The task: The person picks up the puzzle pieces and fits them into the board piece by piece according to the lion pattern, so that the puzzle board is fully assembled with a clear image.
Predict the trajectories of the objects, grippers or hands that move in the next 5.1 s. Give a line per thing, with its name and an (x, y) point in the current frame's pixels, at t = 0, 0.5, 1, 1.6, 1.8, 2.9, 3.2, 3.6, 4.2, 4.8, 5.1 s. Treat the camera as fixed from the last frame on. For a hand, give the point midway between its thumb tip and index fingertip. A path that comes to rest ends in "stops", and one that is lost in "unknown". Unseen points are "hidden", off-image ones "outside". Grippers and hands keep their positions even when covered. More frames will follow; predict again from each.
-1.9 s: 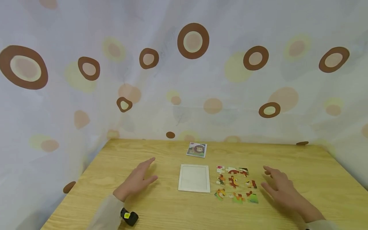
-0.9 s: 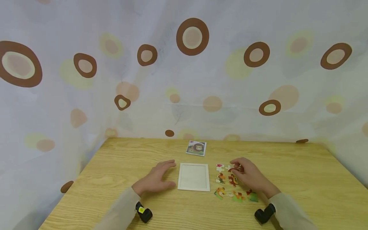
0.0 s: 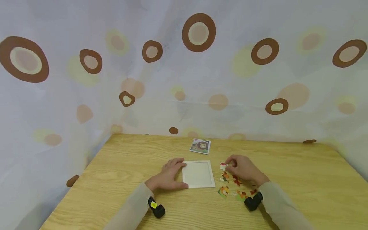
white puzzle piece with pink logo: (224, 166) (224, 165) (214, 161) (199, 166) (198, 166) (188, 167) stops
right hand: (228, 164) (228, 163) (220, 160) (204, 161) (202, 162) (195, 163) (195, 162) (196, 161) (221, 155) (237, 164) (238, 166)

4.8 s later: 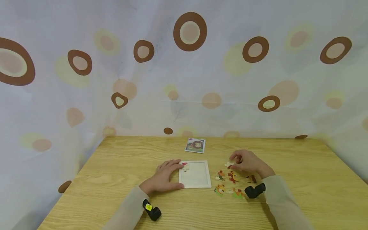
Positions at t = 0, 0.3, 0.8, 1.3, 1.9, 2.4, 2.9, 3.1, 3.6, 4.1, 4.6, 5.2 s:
white puzzle piece with brown mane arc: (231, 165) (230, 165) (228, 161) (214, 163) (198, 167) (192, 167) stops
right hand: (232, 162) (233, 164) (232, 159) (217, 160) (203, 162) (198, 161) (195, 161) (196, 161) (198, 161) (198, 160) (200, 159) (221, 155)

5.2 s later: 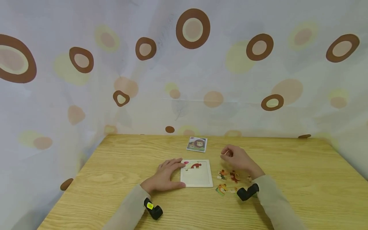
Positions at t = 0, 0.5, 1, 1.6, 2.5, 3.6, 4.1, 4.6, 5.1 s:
puzzle piece with dark green corner: (244, 165) (244, 165) (244, 163) (236, 161) (213, 162) (203, 165) stops
right hand: (224, 154) (242, 158) (244, 162) (238, 156) (216, 158) (205, 161) (205, 159) (214, 163) (223, 173)

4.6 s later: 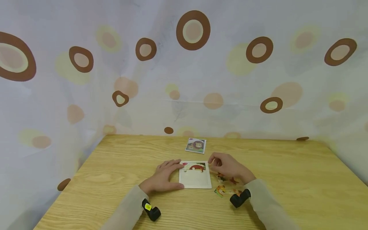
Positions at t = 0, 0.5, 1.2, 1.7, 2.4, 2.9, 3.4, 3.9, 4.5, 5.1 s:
green and orange puzzle piece: (221, 177) (221, 176) (221, 174) (217, 168) (199, 169) (191, 170) (187, 173) stops
right hand: (213, 164) (222, 174) (223, 174) (218, 164) (199, 166) (195, 166) (191, 168) (190, 170) stops

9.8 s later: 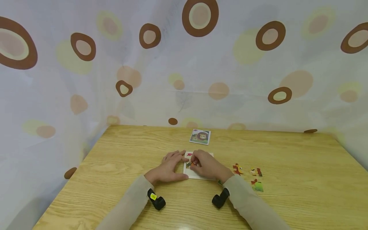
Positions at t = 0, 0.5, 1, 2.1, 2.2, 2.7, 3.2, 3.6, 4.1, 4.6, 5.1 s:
brown and yellow lion face puzzle piece: (238, 169) (238, 169) (238, 169) (238, 169) (238, 169) (237, 166) (238, 161) (231, 160) (226, 157) (210, 163) (200, 163)
right hand: (195, 163) (194, 162) (194, 163) (226, 159) (230, 160) (234, 166) (233, 162) (231, 159) (225, 156) (212, 158) (203, 159)

